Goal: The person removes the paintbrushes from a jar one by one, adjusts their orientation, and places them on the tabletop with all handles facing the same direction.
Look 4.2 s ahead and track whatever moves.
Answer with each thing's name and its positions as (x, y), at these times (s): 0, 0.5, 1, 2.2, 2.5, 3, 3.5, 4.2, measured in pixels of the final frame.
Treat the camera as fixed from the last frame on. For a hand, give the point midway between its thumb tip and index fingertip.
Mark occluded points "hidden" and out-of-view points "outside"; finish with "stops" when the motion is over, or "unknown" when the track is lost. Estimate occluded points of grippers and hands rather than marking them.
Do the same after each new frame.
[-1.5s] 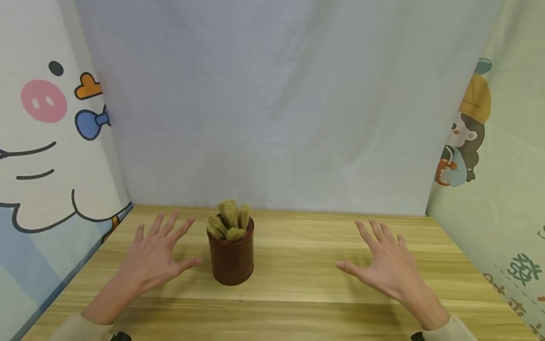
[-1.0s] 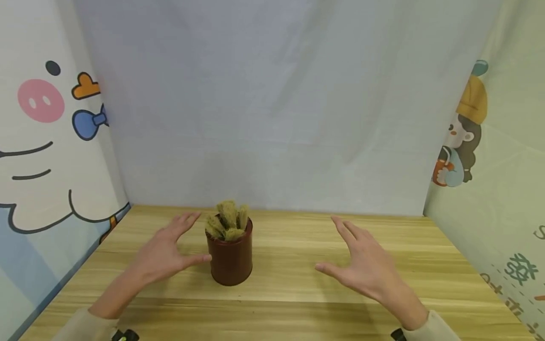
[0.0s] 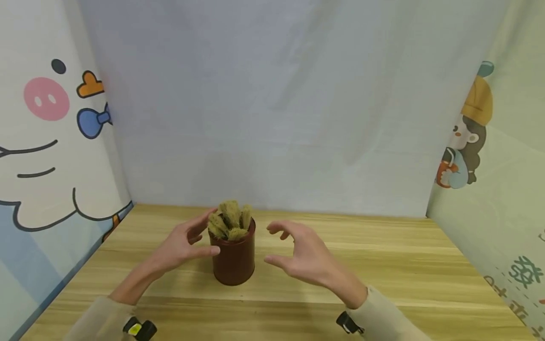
narrow paintbrush with orange handle: (237, 234) (237, 234) (237, 234) (234, 233) (233, 232) (233, 228) (237, 222) (246, 200)
right hand: (263, 239) (245, 232) (239, 232) (235, 230) (234, 226) (234, 216) (240, 202) (250, 174)

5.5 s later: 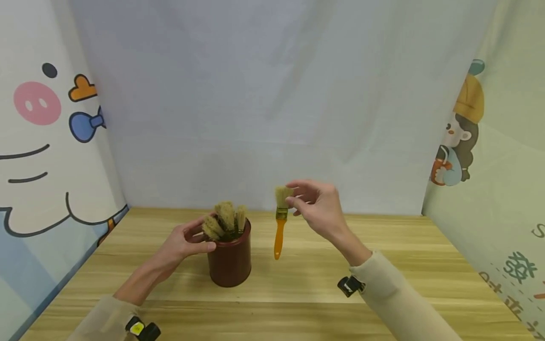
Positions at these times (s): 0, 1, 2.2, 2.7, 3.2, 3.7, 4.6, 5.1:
narrow paintbrush with orange handle: (281, 218) (285, 243) (282, 253) (281, 258) (279, 264) (279, 266) stops
right hand: (282, 193) (285, 213) (280, 221) (279, 228) (276, 234) (276, 237) (276, 241) (278, 241)

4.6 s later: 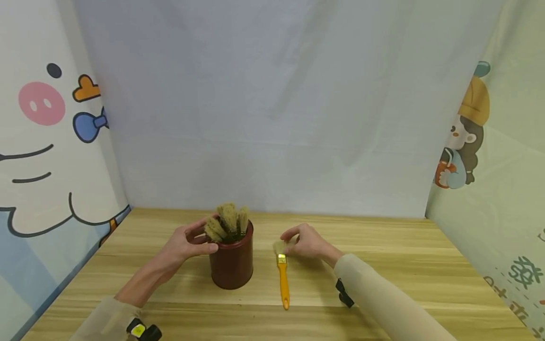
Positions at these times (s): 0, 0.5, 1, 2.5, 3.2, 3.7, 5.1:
right hand: (279, 242) (281, 243) (287, 241) (272, 238) (248, 236) (238, 228) (228, 217)

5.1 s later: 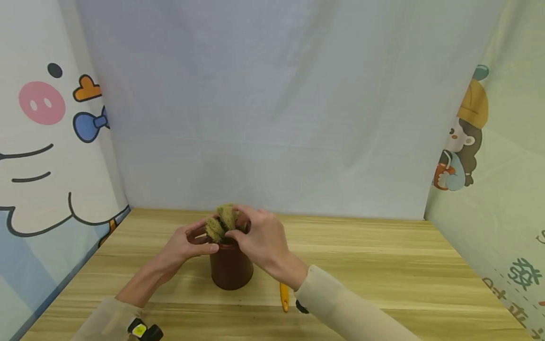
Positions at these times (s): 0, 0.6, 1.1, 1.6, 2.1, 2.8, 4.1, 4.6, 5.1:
wide paintbrush with orange handle: (228, 219) (232, 222) (230, 221) (229, 220) (235, 221) (241, 211) (277, 201) (292, 226) (299, 242)
right hand: (229, 218) (235, 215) (231, 216) (231, 214) (235, 205) (245, 184) (282, 176) (294, 199) (300, 213)

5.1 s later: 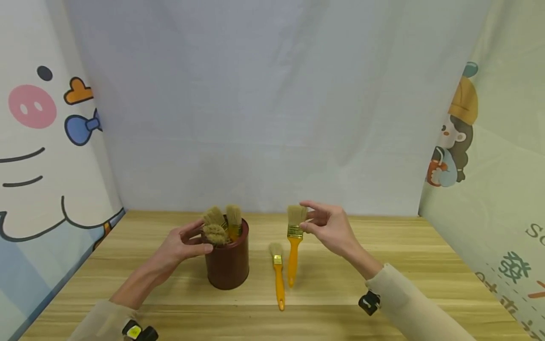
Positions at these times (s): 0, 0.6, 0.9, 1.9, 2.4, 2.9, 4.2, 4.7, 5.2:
wide paintbrush with orange handle: (295, 241) (299, 251) (300, 260) (299, 272) (296, 273) (296, 272) (296, 278) stops
right hand: (295, 212) (300, 221) (299, 228) (296, 240) (293, 242) (293, 242) (293, 243) (294, 242) (300, 230)

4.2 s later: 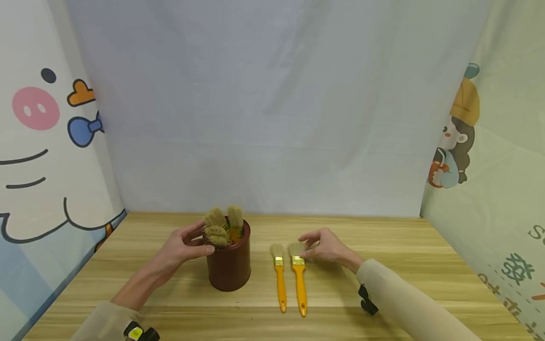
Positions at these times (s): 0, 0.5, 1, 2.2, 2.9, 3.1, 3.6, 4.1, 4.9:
right hand: (295, 244) (295, 243) (302, 232) (277, 244) (253, 243) (243, 241) (240, 222) (234, 214) (233, 213)

